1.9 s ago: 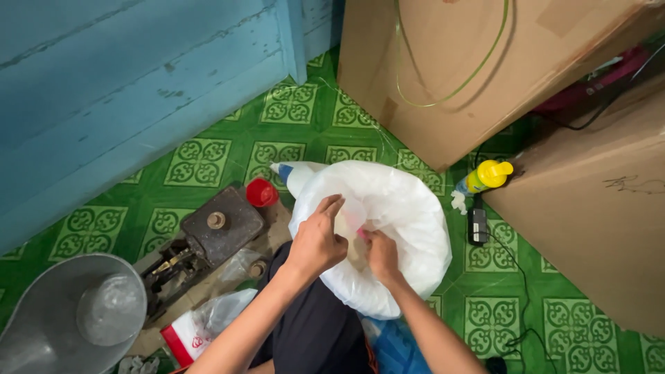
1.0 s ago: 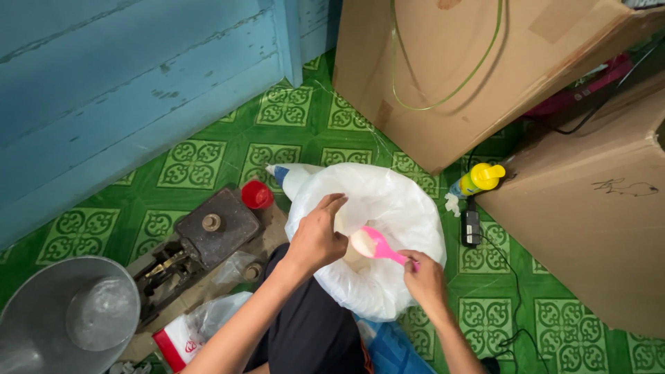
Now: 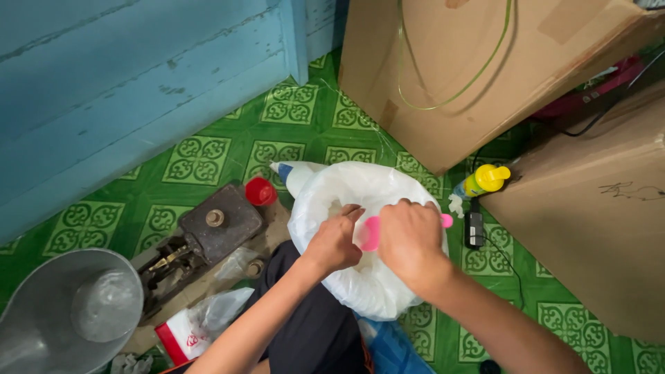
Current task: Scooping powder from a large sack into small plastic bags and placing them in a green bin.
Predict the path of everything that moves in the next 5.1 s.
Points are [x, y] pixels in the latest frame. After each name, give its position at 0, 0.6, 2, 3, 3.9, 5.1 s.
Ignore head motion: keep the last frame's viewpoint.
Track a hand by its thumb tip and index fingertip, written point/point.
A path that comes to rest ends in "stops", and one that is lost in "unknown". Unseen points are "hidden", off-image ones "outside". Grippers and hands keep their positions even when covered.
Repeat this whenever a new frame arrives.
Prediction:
pink plastic scoop: [378, 232] [419, 233] hidden [389, 242] stops
small clear plastic bag: [354, 231] [352, 230] [356, 215] [329, 232] [48, 357] [41, 327]
left hand: [351, 249]/[361, 212] [339, 243]/[348, 205] [341, 219]/[353, 191] [305, 222]/[334, 216] [97, 329]/[114, 315] outside
right hand: [392, 227]/[391, 233] [430, 243]/[428, 241] [372, 205]/[374, 203] [338, 203]/[331, 198] outside [56, 293]/[56, 281]

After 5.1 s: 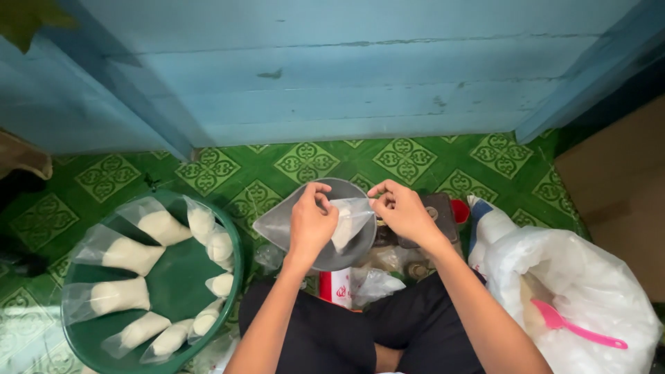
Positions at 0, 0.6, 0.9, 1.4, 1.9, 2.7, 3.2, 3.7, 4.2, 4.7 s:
small clear plastic bag: [350, 221] [368, 221] [365, 221] [360, 224] [362, 222] [357, 219] [337, 215] [348, 220] [371, 217] [363, 222]
left hand: [328, 209]/[329, 194] [351, 219]/[351, 198] [366, 228]/[355, 198] [350, 224]/[348, 204] [353, 228]/[346, 228] [351, 232]/[343, 233] [320, 223]/[315, 228] [342, 233]/[336, 233] [375, 239]/[363, 232] [364, 219]/[358, 186]
right hand: [374, 205]/[371, 197] [392, 215]/[392, 210] [383, 214]/[386, 197] [364, 216]/[365, 211] [366, 202]/[363, 202] [367, 196]/[361, 195] [354, 195]/[347, 193] [360, 196]/[355, 194] [376, 204]/[370, 197] [371, 217]/[379, 188]

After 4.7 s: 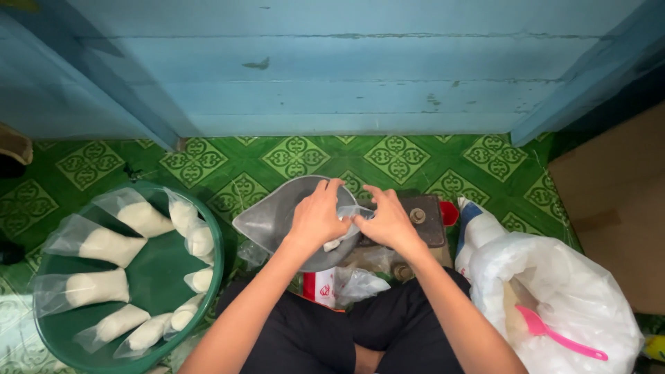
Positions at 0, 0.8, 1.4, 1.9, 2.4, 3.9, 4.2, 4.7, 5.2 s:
left hand: [347, 221]/[343, 187] [346, 220]/[331, 190] [327, 226]/[330, 192] [328, 226]/[331, 190] [350, 218]/[341, 191] [352, 221]/[346, 210] [362, 295]/[361, 292] [386, 370]/[386, 361] outside
right hand: [354, 220]/[364, 189] [357, 219]/[356, 200] [352, 208]/[346, 203] [359, 208]/[351, 200] [363, 211]/[367, 188] [383, 234]/[385, 213] [474, 272]/[474, 261] [568, 342]/[572, 329] [570, 362]/[559, 355]

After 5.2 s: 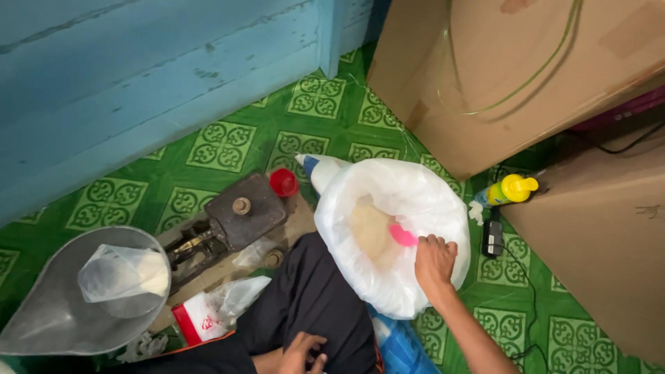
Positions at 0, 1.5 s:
pink plastic scoop: [412, 240] [389, 252]
left hand: [323, 354]/[325, 341] [342, 356]/[326, 347]
right hand: [430, 254]/[421, 253] [410, 260]/[407, 261]

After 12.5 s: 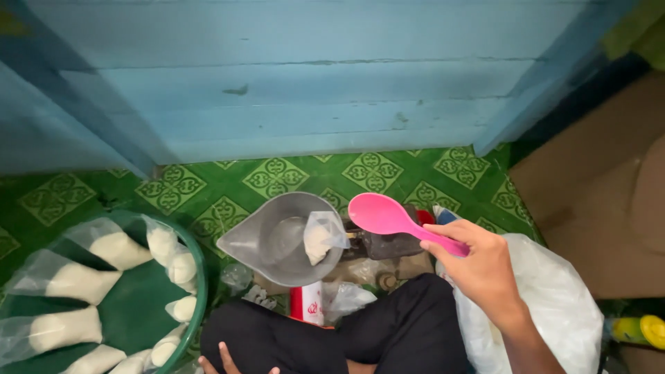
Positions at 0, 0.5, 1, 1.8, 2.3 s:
pink plastic scoop: [403, 223] [504, 262] [547, 330] [533, 328] [581, 339]
right hand: [424, 244]/[424, 225] [523, 283]/[519, 273] [564, 362]/[560, 345] [552, 339]/[557, 333] [600, 352]/[602, 338]

